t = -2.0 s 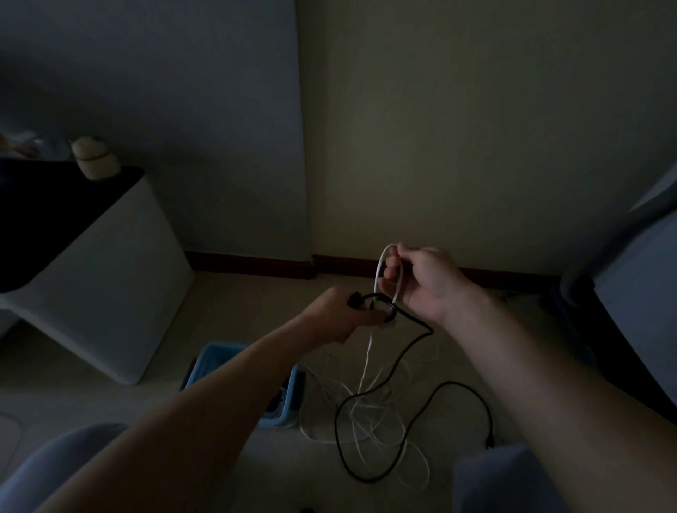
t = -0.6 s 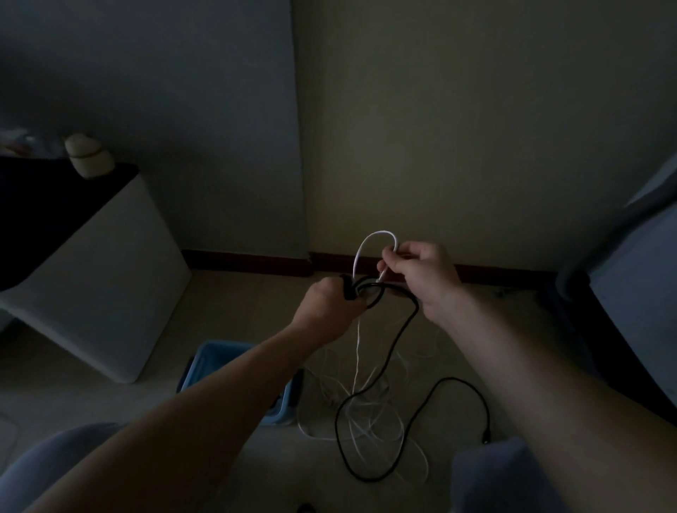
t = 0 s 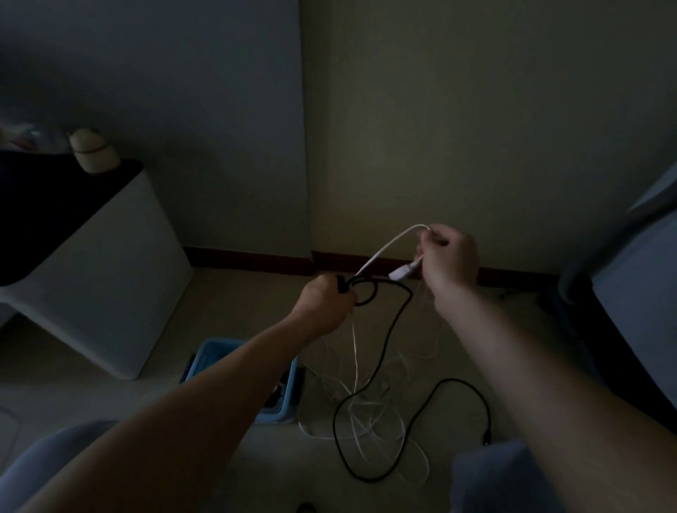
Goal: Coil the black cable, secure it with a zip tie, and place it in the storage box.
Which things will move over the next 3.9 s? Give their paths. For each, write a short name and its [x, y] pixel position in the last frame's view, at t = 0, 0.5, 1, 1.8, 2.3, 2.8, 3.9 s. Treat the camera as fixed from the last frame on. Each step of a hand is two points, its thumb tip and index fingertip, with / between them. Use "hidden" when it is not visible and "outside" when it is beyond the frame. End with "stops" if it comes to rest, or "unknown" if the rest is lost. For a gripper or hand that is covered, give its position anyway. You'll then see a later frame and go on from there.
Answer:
black cable: [402, 309] [379, 296] [375, 294] [387, 277] [382, 285] [385, 306] [381, 309]
left hand: [353, 290]/[349, 300] [364, 298]/[359, 302] [353, 266]/[338, 267] [325, 234]/[316, 254] [343, 239]/[329, 268] [316, 248]/[306, 265] [356, 231]/[348, 251]
right hand: [425, 229]/[414, 234] [378, 270]/[371, 277] [369, 273]/[377, 280] [402, 274]/[391, 277] [373, 257]/[372, 274] [371, 255]/[388, 291] [373, 293]/[384, 293]

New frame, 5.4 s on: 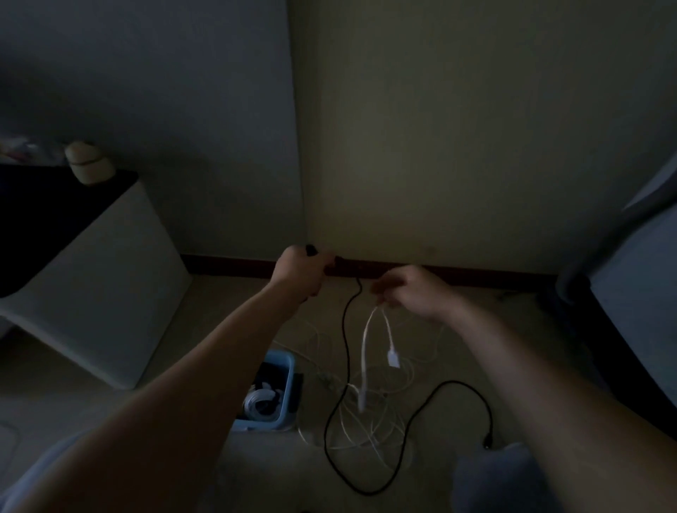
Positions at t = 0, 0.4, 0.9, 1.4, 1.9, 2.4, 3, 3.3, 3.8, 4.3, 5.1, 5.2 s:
black cable: [345, 319] [362, 328] [398, 319] [357, 256] [327, 281] [342, 283] [351, 278] [321, 252] [307, 266] [338, 297] [315, 260] [307, 260]
white cable: [364, 381] [363, 410] stops
left hand: [331, 252]/[328, 272] [351, 246]/[346, 270] [348, 249]/[358, 282] [300, 201]/[319, 218] [275, 204]/[296, 222] [346, 252]/[352, 285] [362, 245]/[370, 286] [308, 220]/[339, 233] [299, 225]/[324, 237] [348, 262]/[365, 294] [308, 213]/[319, 229] [296, 211]/[305, 230]
right hand: [385, 294]/[372, 294] [372, 258]/[379, 279] [384, 235]/[385, 258] [368, 272]/[367, 293] [336, 286]/[334, 301] [361, 252]/[364, 259] [379, 235]/[379, 253] [369, 270]/[365, 293] [329, 316]/[334, 331] [353, 267]/[369, 271] [359, 270]/[347, 284] [347, 282]/[331, 282]

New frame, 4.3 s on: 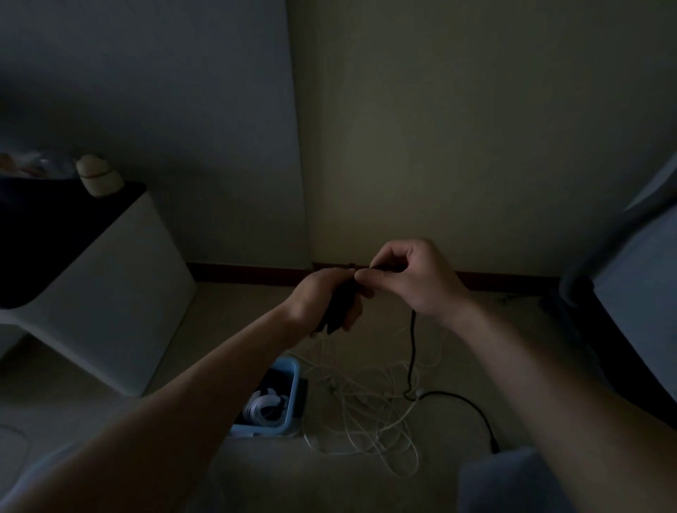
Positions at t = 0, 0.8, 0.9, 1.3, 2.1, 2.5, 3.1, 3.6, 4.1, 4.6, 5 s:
black cable: [340, 303] [317, 267] [309, 267] [296, 266] [341, 296] [347, 294] [293, 261] [302, 258] [348, 290] [348, 289] [330, 268]
left hand: [350, 268]/[366, 299] [310, 222]/[320, 237] [298, 220]/[307, 238] [281, 222]/[294, 233] [350, 256]/[365, 298] [355, 256]/[361, 285] [273, 216]/[282, 235] [305, 227]/[318, 253] [355, 249]/[368, 303] [352, 248]/[360, 275] [313, 223]/[328, 244]
right hand: [354, 274]/[369, 277] [360, 276]/[349, 290] [349, 288]/[333, 288] [338, 321]/[322, 306] [351, 273]/[379, 267] [371, 255]/[377, 267] [345, 298]/[332, 283] [328, 295]/[349, 319] [368, 251]/[373, 257] [368, 244]/[375, 257] [359, 276]/[359, 274]

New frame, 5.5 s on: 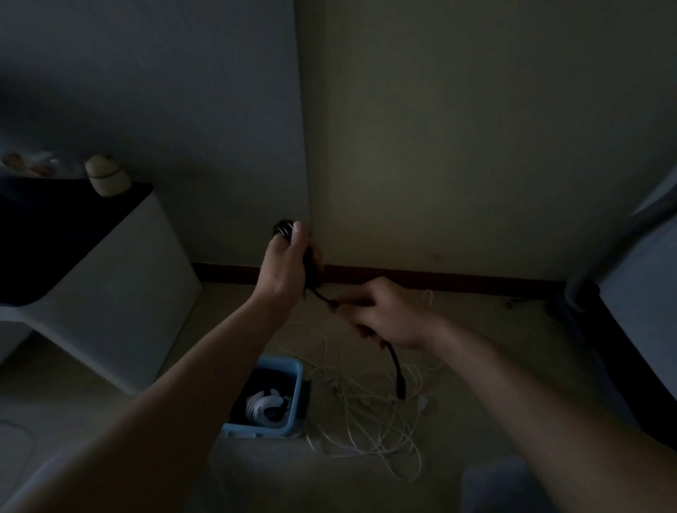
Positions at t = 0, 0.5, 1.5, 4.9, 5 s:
black cable: [307, 262] [351, 287] [348, 281] hidden [305, 352]
black cable tie strap: hidden hidden hidden [340, 400] [345, 376]
left hand: [300, 222]/[311, 245] [356, 252]/[361, 291] [336, 239]/[343, 272] unknown
right hand: [335, 305]/[330, 314] [364, 260]/[374, 272] [378, 243]/[355, 265] [339, 394]/[334, 390] [338, 365]/[338, 365]

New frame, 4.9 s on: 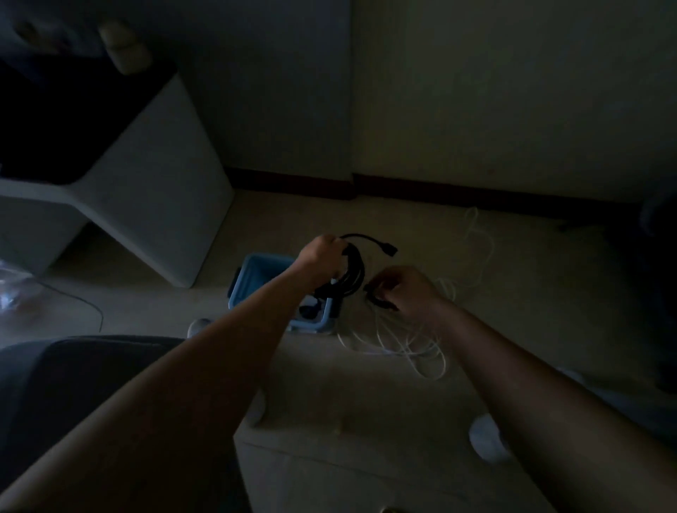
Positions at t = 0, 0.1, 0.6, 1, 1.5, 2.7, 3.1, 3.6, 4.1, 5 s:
black cable: hidden [346, 248] [363, 173] [364, 173] [380, 173] [395, 179] [393, 180] [401, 184] [385, 187] [399, 194]
black cable tie strap: [378, 299] [386, 275] [413, 197] [412, 152] [406, 157] [427, 133] [429, 154] [449, 138] [491, 184] [449, 218]
right hand: [377, 293]/[372, 290] [379, 264]/[379, 264] [401, 172]/[409, 167] [398, 139]/[392, 117] [389, 161]/[383, 157] [416, 136]/[431, 133] [424, 133]/[419, 143] [466, 97]/[456, 112] [437, 117]/[446, 151] [415, 174]/[423, 184]

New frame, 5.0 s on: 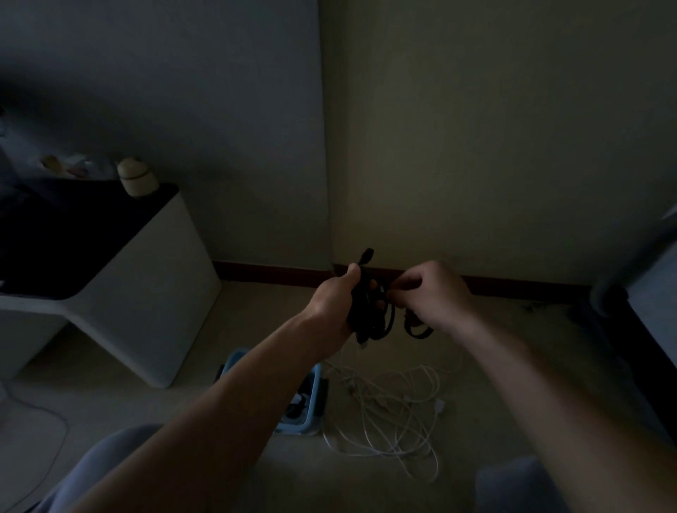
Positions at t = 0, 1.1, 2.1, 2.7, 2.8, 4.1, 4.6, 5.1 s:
black cable: [370, 307] [371, 311] [378, 305] [387, 307] [388, 309] [392, 348] [389, 369] [374, 362]
black cable tie strap: [415, 328] [393, 327] [406, 309] [414, 302] [416, 304] [415, 326] [408, 340] [409, 340]
left hand: [354, 266]/[378, 288] [360, 274]/[386, 288] [358, 277]/[387, 281] [377, 288]/[382, 272] [376, 288]/[380, 277] [388, 310]/[386, 297] [383, 329]/[377, 332] [380, 337]/[375, 341]
right hand: [383, 289]/[390, 298] [370, 288]/[385, 281] [376, 284]/[367, 281] [394, 278]/[376, 279] [392, 282]/[375, 284] [389, 305]/[375, 318] [381, 325]/[363, 336] [391, 339]/[364, 330]

